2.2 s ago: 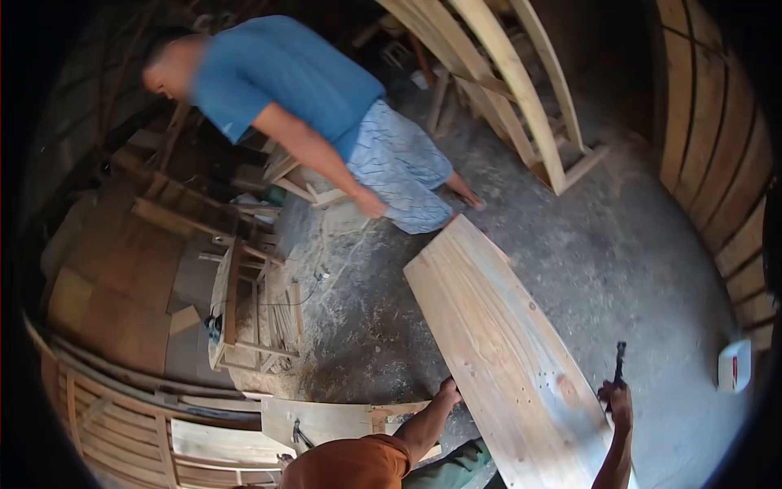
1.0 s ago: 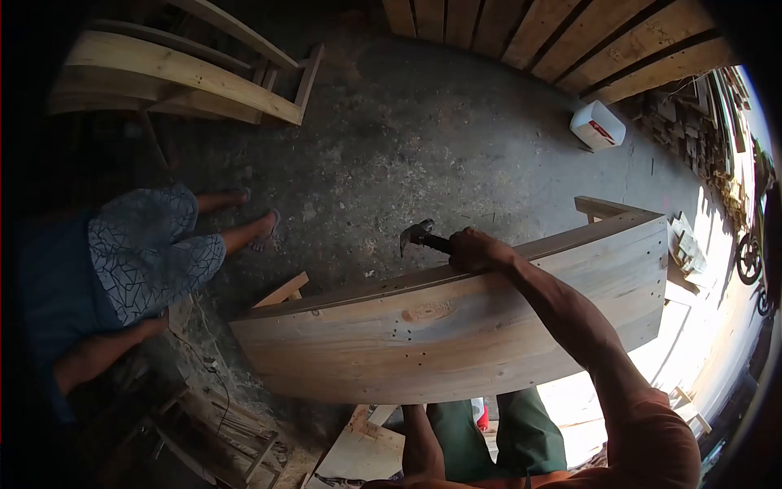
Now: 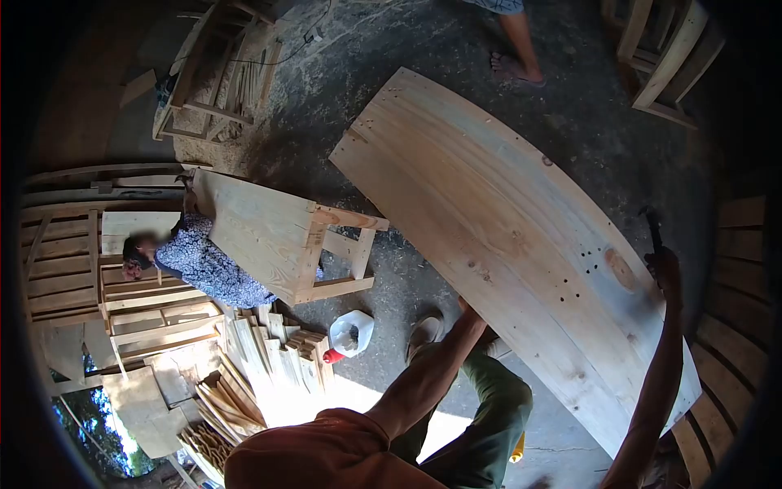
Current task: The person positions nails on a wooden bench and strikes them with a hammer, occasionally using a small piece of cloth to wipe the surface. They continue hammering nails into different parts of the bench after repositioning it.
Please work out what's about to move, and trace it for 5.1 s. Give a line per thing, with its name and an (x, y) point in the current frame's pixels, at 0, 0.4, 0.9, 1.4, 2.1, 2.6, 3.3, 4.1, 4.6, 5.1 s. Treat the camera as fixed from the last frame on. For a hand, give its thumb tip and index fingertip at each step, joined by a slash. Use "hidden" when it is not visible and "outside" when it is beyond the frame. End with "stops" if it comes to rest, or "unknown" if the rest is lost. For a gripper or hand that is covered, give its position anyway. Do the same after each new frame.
long wooden bench: (519, 251) (538, 226) (567, 221) (601, 241) stops
black-handled claw hammer: (655, 236) (665, 395) (528, 387) (529, 364) (528, 372) (522, 378) (519, 373) (519, 372) (519, 372) (519, 381)
small pink cloth bundle: hidden hidden hidden (447, 295) (560, 384) (598, 417) (596, 422) (597, 422) (602, 421) (609, 429)
left hand: (446, 261)/(456, 247) (477, 268)/(487, 257) (481, 261)/(486, 253) (454, 306)/(455, 294) (552, 389)/(563, 381) (582, 421)/(597, 414) (586, 425)/(595, 423) (584, 426)/(597, 422) (588, 424)/(599, 420) (594, 433)/(609, 429)
right hand: (647, 256)/(651, 260) (662, 379)/(647, 392) (520, 381)/(516, 386) (517, 362)/(525, 369) (521, 375)/(523, 375) (513, 378)/(514, 382) (510, 375)/(513, 379) (510, 372)/(513, 377) (510, 372)/(513, 377) (514, 381)/(518, 389)

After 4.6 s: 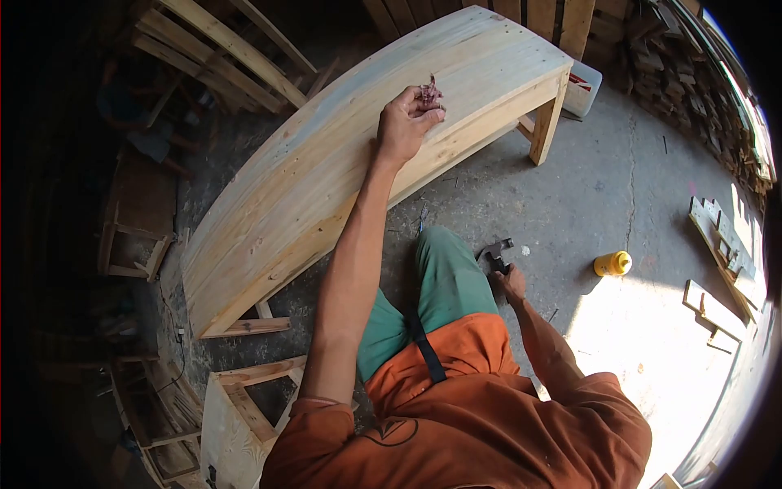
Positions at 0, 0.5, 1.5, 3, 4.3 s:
black-handled claw hammer: (500, 262) (502, 259) (534, 251) (504, 243) hidden
small pink cloth bundle: (429, 94) (428, 77) (509, 126) (412, 91) hidden
small metal nail: hidden hidden (522, 122) (429, 119) hidden
left hand: (444, 113)/(436, 99) (450, 97)/(438, 78) (503, 138)/(510, 117) (431, 122)/(416, 95) unknown
right hand: (494, 273)/(507, 271) (498, 266)/(513, 261) (520, 138)/(529, 121) (498, 251)/(507, 256) unknown

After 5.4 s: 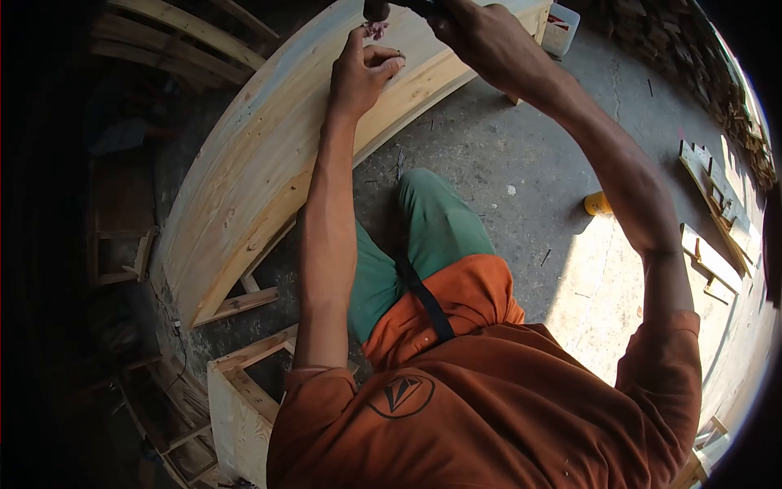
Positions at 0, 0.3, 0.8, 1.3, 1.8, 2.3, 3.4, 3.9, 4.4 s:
black-handled claw hammer: (406, 6) outside (401, 15) (402, 30) outside (404, 29) (412, 30) (400, 40) (544, 89)
small pink cloth bundle: (375, 28) (373, 28) (370, 29) (356, 27) (346, 28) (342, 30) (334, 35) (330, 37) (430, 159)
left hand: (404, 60)/(379, 34) (402, 62)/(376, 32) (405, 66)/(378, 34) (379, 57)/(362, 33) (367, 53)/(354, 31) (366, 58)/(352, 40) (356, 52)/(344, 37) (353, 52)/(340, 37) (425, 155)/(422, 146)
right hand: (438, 31)/(449, 23) (433, 27)/(443, 21) (425, 31)/(435, 22) (426, 34)/(442, 30) outside (430, 43)/(448, 38) (433, 43)/(452, 37) (420, 52)/(437, 44) (525, 99)/(531, 108)

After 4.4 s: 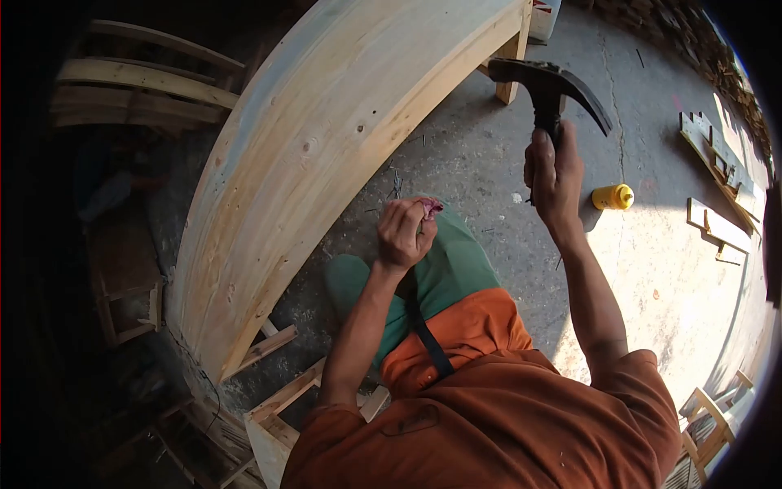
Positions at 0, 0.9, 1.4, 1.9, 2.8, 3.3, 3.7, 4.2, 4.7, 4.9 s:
long wooden bench: (318, 141) (344, 145) (288, 173) stops
black-handled claw hammer: (547, 108) (525, 226) (492, 205) (265, 214) (238, 206) (237, 207) (237, 204) (236, 204) (232, 211) (232, 210)
small pink cloth bundle: (429, 208) (359, 257) (326, 281) (220, 276) (246, 265) (245, 270) (234, 266) (232, 271) (217, 338) (217, 338)
left hand: (423, 204)/(417, 194) (439, 165)/(430, 157) (334, 284)/(324, 279) (231, 278)/(228, 272) (257, 273)/(249, 264) (256, 277)/(248, 270) (256, 276)/(237, 265) (247, 281)/(232, 271) (226, 339)/(220, 336) (226, 339)/(218, 335)
right hand: (531, 133)/(537, 138) (522, 229)/(528, 233) (490, 213)/(497, 222) (269, 236)/(291, 231) (237, 223)/(260, 212) (236, 224)/(260, 212) (239, 220)/(258, 211) (236, 223)/(260, 211) (234, 225)/(252, 217) (234, 224)/(253, 216)

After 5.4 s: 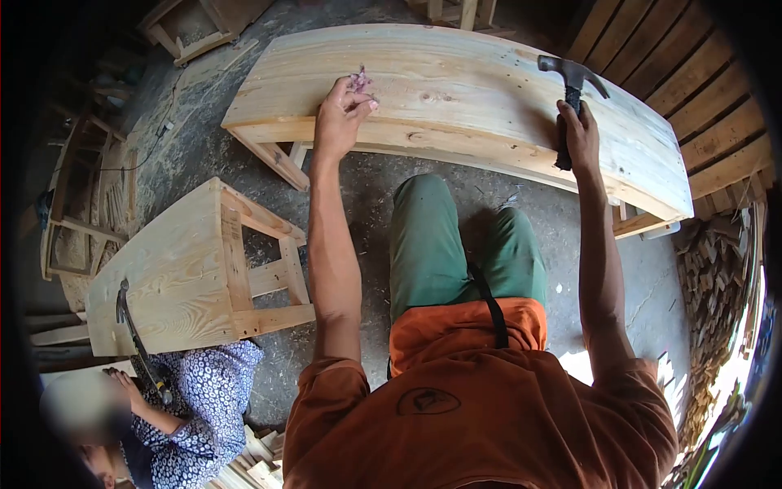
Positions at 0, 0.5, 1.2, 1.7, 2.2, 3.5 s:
black-handled claw hammer: (572, 98) (559, 99) (551, 97) (539, 94) (394, 67) (394, 77)
right hand: (561, 102)/(564, 114) (549, 105)/(554, 117) (542, 103)/(546, 113) (527, 101)/(535, 112) (396, 87)/(417, 76) (400, 92)/(419, 81)

